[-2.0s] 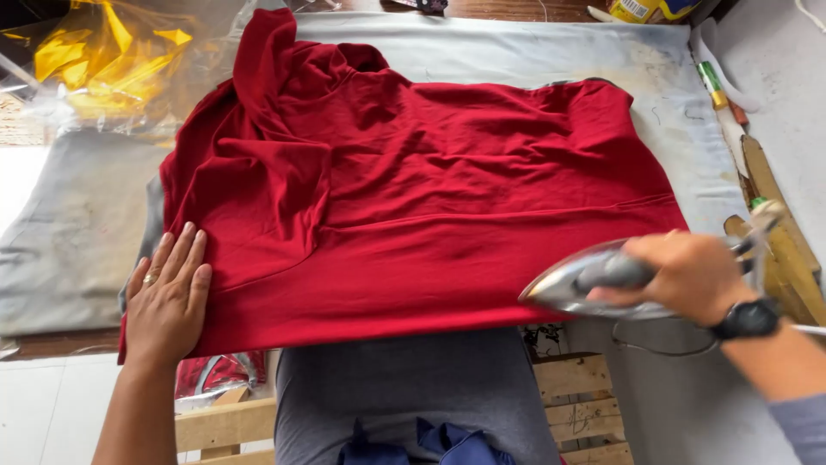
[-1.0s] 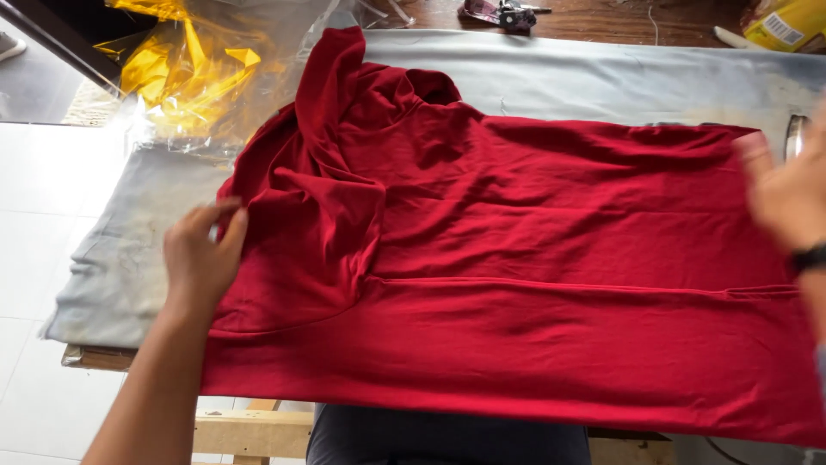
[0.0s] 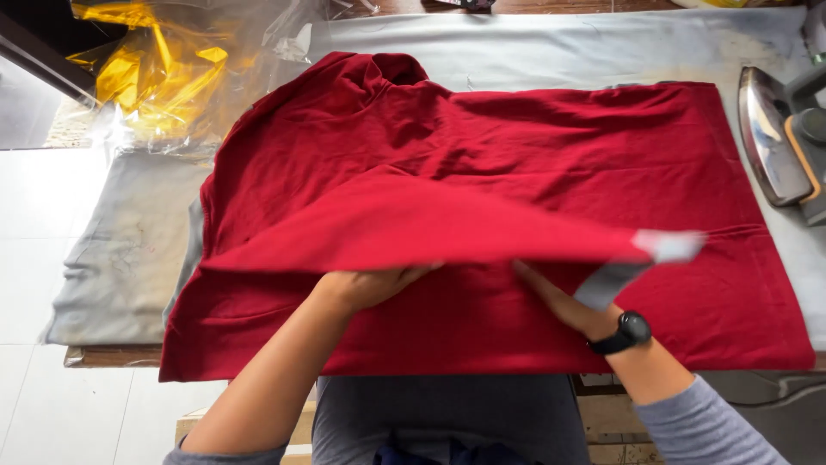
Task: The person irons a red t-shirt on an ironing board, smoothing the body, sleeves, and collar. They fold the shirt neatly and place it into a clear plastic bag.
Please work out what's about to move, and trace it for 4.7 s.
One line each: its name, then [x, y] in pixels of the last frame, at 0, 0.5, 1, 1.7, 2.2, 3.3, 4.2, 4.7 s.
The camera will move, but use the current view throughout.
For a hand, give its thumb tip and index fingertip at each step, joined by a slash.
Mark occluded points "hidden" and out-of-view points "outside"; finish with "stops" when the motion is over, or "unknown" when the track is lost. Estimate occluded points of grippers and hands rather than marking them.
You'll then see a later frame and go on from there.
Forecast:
red long-sleeved shirt with grey trim: [465, 226] [464, 238] [458, 230] [468, 236] [460, 246] [452, 240] stops
grey electric iron: [790, 139] [790, 139] [790, 139] [790, 139] [790, 139] [792, 137] [403, 301] [326, 322]
left hand: [437, 260]/[436, 233] [338, 308]/[334, 269] [299, 326]/[286, 312] [260, 356]/[253, 346] [232, 396]/[226, 359] [215, 403]/[198, 368] [218, 392]/[204, 369] [194, 387]/[189, 373]
right hand: [530, 285]/[519, 252] [601, 226]/[619, 192] [683, 295]/[684, 279] [658, 300]/[654, 230] [677, 312]/[671, 231] [817, 109]/[825, 101] [357, 310]/[412, 274] [300, 321]/[322, 306]

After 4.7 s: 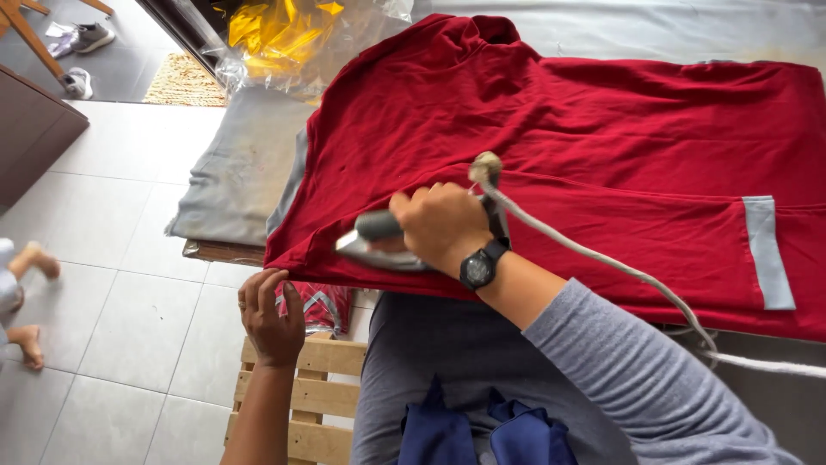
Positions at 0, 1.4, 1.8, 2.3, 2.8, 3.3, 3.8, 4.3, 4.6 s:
red long-sleeved shirt with grey trim: [549, 181] [525, 197] [518, 207] [513, 193] [521, 230] [520, 237] [518, 235] [533, 224] [522, 231]
grey electric iron: [407, 242] hidden outside stops
left hand: [287, 283]/[285, 269] [376, 70]/[367, 50] [386, 62]/[378, 57] [302, 46]/[299, 38] [313, 224]/[317, 211] [507, 108]/[490, 77] outside [347, 322]/[358, 286] [284, 150]/[258, 155]
right hand: [391, 231]/[411, 219] outside [679, 84]/[685, 76] [825, 147]/[806, 136] outside/[817, 246] [559, 234]/[584, 179] [558, 239]/[584, 175] [667, 189]/[689, 167] [799, 173]/outside

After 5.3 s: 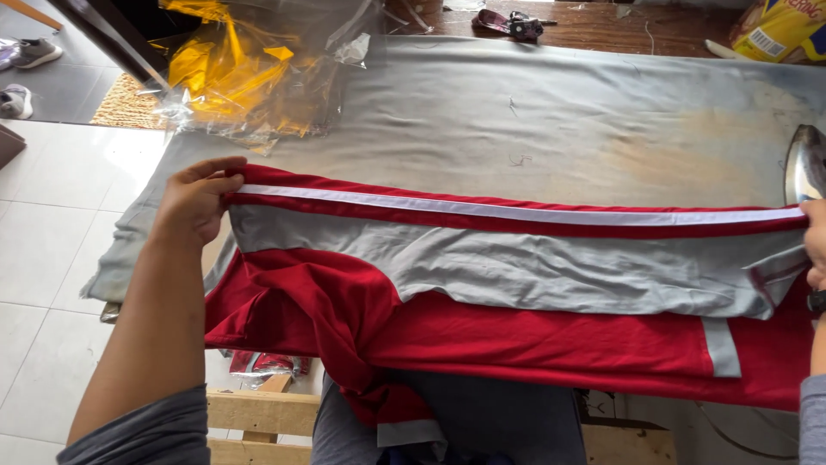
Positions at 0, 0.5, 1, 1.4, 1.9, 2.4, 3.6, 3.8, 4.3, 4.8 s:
red long-sleeved shirt with grey trim: [497, 287] [494, 286] [490, 287] [488, 287] [473, 245] [471, 245] [439, 249] [444, 250] [444, 239] [453, 242]
left hand: [243, 181]/[238, 161] [254, 185]/[246, 164] [250, 190]/[255, 172] [247, 182]/[246, 179] [218, 131]/[220, 123] [241, 138]/[236, 139] [227, 138]/[234, 152] [230, 139]/[226, 153] [247, 138]/[241, 146] [249, 137]/[244, 145]
right hand: [790, 207]/[799, 215] [795, 223]/[776, 207] [798, 223]/[778, 211] [779, 229]/[794, 226] [785, 175]/[804, 159] [745, 169]/[764, 152] [736, 156]/[754, 175] [745, 157]/[752, 176] [747, 157]/[765, 172] [614, 214]/[636, 177]

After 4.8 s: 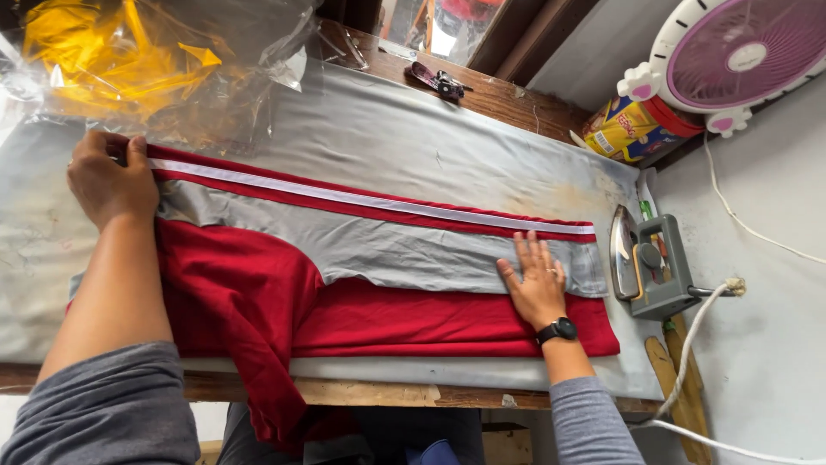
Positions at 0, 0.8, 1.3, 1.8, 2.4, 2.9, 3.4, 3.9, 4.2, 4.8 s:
red long-sleeved shirt with grey trim: [361, 271] [362, 278] [369, 279] [371, 275] [351, 284] [335, 279] [329, 273] [348, 274] [350, 285] [350, 277]
grey electric iron: [649, 262] [649, 262] [649, 262] [611, 212] [316, 229] [193, 199] [165, 189] [261, 199] [374, 242] [397, 261]
left hand: [135, 140]/[126, 150] [136, 141]/[129, 151] [140, 143]/[133, 150] [140, 143]/[134, 151] [148, 140]/[139, 147] [145, 133]/[133, 136] [149, 135]/[131, 135] [151, 135]/[133, 137] [150, 135]/[135, 137] [322, 197]/[317, 184]
right hand: [507, 264]/[522, 234] [534, 245]/[557, 226] [639, 225]/[682, 222] [604, 193]/[639, 197] [323, 226]/[365, 202] [218, 209]/[264, 176] [183, 196]/[233, 165] [281, 194]/[333, 172] [398, 253]/[425, 224] [395, 273]/[427, 245]

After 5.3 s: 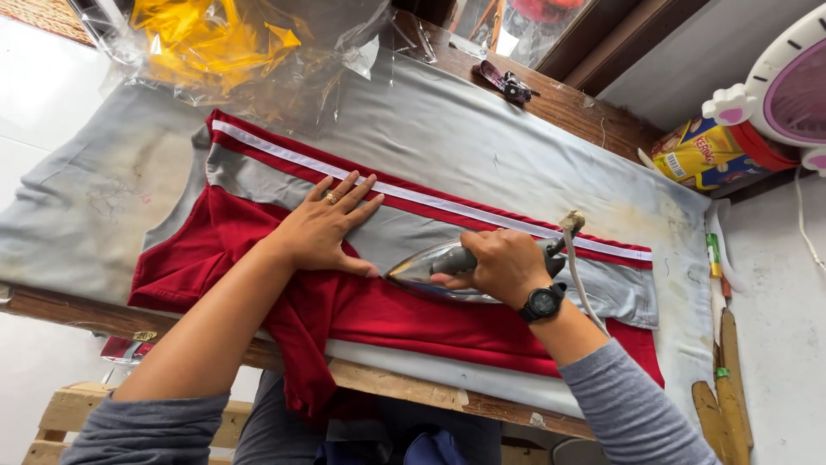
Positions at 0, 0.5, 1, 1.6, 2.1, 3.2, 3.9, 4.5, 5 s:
red long-sleeved shirt with grey trim: [394, 274] [394, 275] [393, 272] [393, 272] [393, 272] [393, 272] [393, 272] [417, 262] [405, 313]
grey electric iron: [458, 271] [457, 262] [472, 271] [596, 303] [585, 247] [704, 305] [711, 313] stops
left hand: [375, 278]/[382, 199] [351, 275]/[345, 276] [359, 204]/[347, 182] [361, 210]/[344, 169] [360, 210]/[343, 168] [366, 210]/[347, 164] [287, 201]/[267, 161] outside/[322, 450] outside
right hand: [438, 281]/[472, 251] [435, 273]/[471, 244] [455, 280]/[490, 250] [579, 305]/[616, 292] [564, 237]/[603, 227] [695, 260]/[754, 277] [527, 326]/[555, 292] [346, 444]/[352, 398] outside/[420, 460]

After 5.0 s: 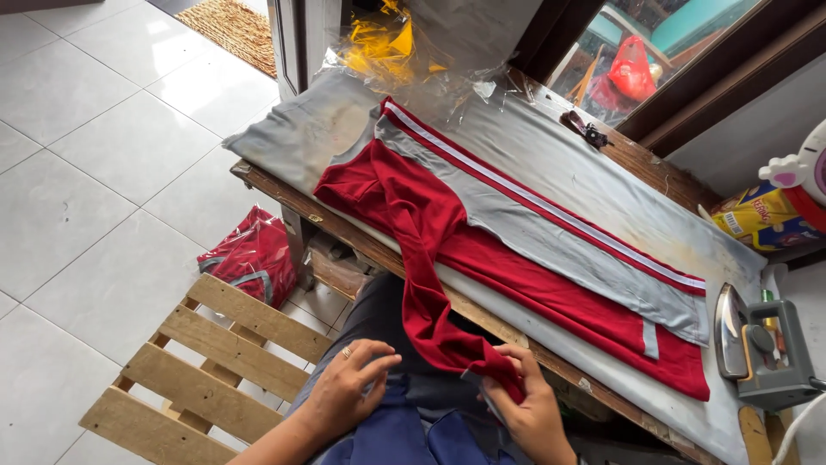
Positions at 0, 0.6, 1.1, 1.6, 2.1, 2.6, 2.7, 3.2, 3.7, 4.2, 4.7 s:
red long-sleeved shirt with grey trim: [497, 243] [496, 238] [491, 241] [502, 241] [498, 246] [501, 248] [498, 255] [497, 240] [490, 245] [476, 236] [470, 238]
left hand: [383, 372]/[398, 358] [383, 346]/[395, 334] [391, 177]/[410, 162] [396, 139]/[414, 143] [422, 126]/[421, 131] [419, 126]/[416, 131] [425, 128]/[415, 133] [427, 143]/[418, 135] [411, 127]/[413, 127] [436, 148]/[445, 136] [485, 252]/[500, 201]
right hand: [483, 380]/[489, 353] [649, 300]/[660, 288] [609, 312]/[637, 314] [716, 282]/[725, 277] [673, 305]/[681, 274] [636, 285]/[655, 264] [563, 260]/[570, 240] [464, 240]/[459, 232] [458, 249]/[455, 243] [619, 295]/[622, 300] [661, 292]/[663, 286]

